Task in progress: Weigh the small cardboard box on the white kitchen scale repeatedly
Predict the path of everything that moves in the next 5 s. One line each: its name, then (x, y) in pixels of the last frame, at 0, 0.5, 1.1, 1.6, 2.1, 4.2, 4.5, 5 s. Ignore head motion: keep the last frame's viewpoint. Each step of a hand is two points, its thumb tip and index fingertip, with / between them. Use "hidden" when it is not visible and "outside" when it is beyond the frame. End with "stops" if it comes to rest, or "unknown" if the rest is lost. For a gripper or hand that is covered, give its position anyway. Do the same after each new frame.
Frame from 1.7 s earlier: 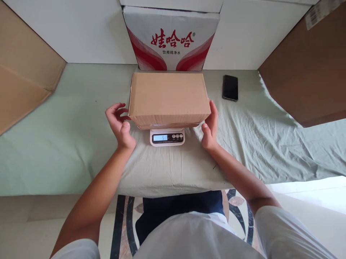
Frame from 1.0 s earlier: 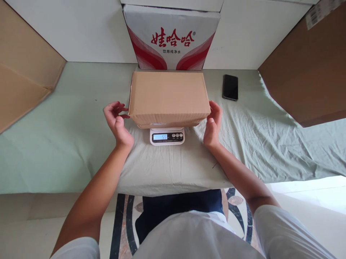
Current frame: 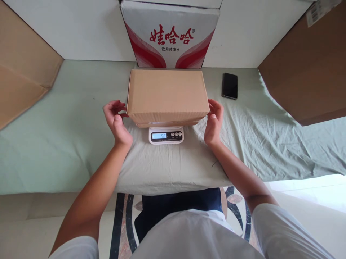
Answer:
small brown cardboard box: (168, 96) (168, 96) (168, 96) (168, 96) (168, 96) (170, 66) (166, 60) (164, 71)
right hand: (212, 115)/(209, 102) (212, 116)/(207, 102) (212, 115)/(206, 103) (211, 116)/(205, 103) (211, 116)/(204, 104) (200, 101)/(210, 70) (183, 81)/(195, 58) (178, 84)/(185, 71)

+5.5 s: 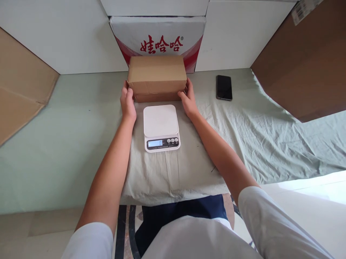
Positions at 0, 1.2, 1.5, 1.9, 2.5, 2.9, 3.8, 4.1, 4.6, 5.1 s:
small brown cardboard box: (157, 78) (150, 72) (157, 101) (159, 104) stops
left hand: (131, 87)/(133, 86) (129, 105)/(126, 103) (133, 131)/(129, 126) (137, 132)/(131, 128) (136, 133)/(130, 128) (136, 133)/(130, 127) (131, 136)/(123, 120) (129, 136)/(123, 119) (128, 136)/(120, 118) (129, 135)/(123, 121)
right hand: (177, 90)/(182, 77) (181, 97)/(182, 74) (185, 127)/(186, 108) (186, 128)/(186, 112) (186, 128)/(188, 110) (186, 129)/(189, 109) (193, 129)/(198, 106) (194, 129)/(197, 107) (195, 128)/(194, 107) (195, 128)/(192, 110)

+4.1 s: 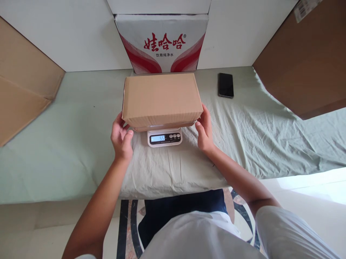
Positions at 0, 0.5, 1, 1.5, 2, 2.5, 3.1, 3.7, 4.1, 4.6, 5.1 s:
right hand: (196, 124)/(199, 103) (197, 124)/(196, 104) (196, 123)/(194, 106) (196, 123)/(192, 108) (196, 123)/(192, 108) (197, 123)/(193, 106) stops

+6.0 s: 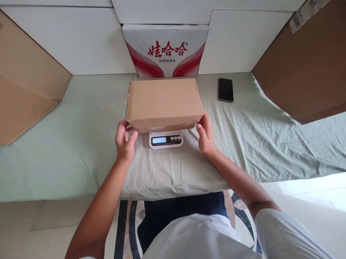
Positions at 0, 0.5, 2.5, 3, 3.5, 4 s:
small brown cardboard box: (164, 105) (164, 105) (164, 105) (169, 84) (164, 80) (163, 80)
right hand: (198, 126)/(195, 109) (197, 125)/(193, 109) (199, 124)/(194, 109) (195, 116)/(204, 89) (182, 90)/(188, 77) (180, 93)/(186, 81)

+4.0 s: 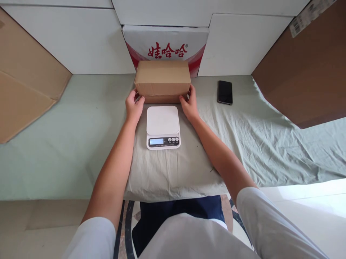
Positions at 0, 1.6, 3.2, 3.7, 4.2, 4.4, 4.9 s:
small brown cardboard box: (163, 81) (163, 85) (162, 95) (163, 105) stops
left hand: (146, 97)/(141, 89) (148, 98)/(142, 90) (144, 125)/(133, 111) (147, 132)/(135, 118) (147, 133)/(134, 118) (147, 132)/(135, 118) (146, 135)/(125, 111)

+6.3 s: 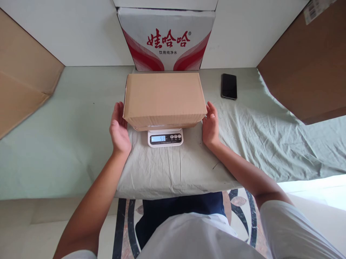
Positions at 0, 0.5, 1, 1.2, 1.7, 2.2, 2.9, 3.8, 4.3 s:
left hand: (117, 122)/(116, 103) (115, 119)/(120, 103) (116, 120)/(123, 105) (117, 120)/(125, 105) (116, 119)/(124, 107) (116, 120)/(124, 110) (117, 120)/(124, 112) stops
right hand: (210, 115)/(206, 102) (211, 114)/(205, 104) (209, 114)/(203, 105) (209, 114)/(202, 106) stops

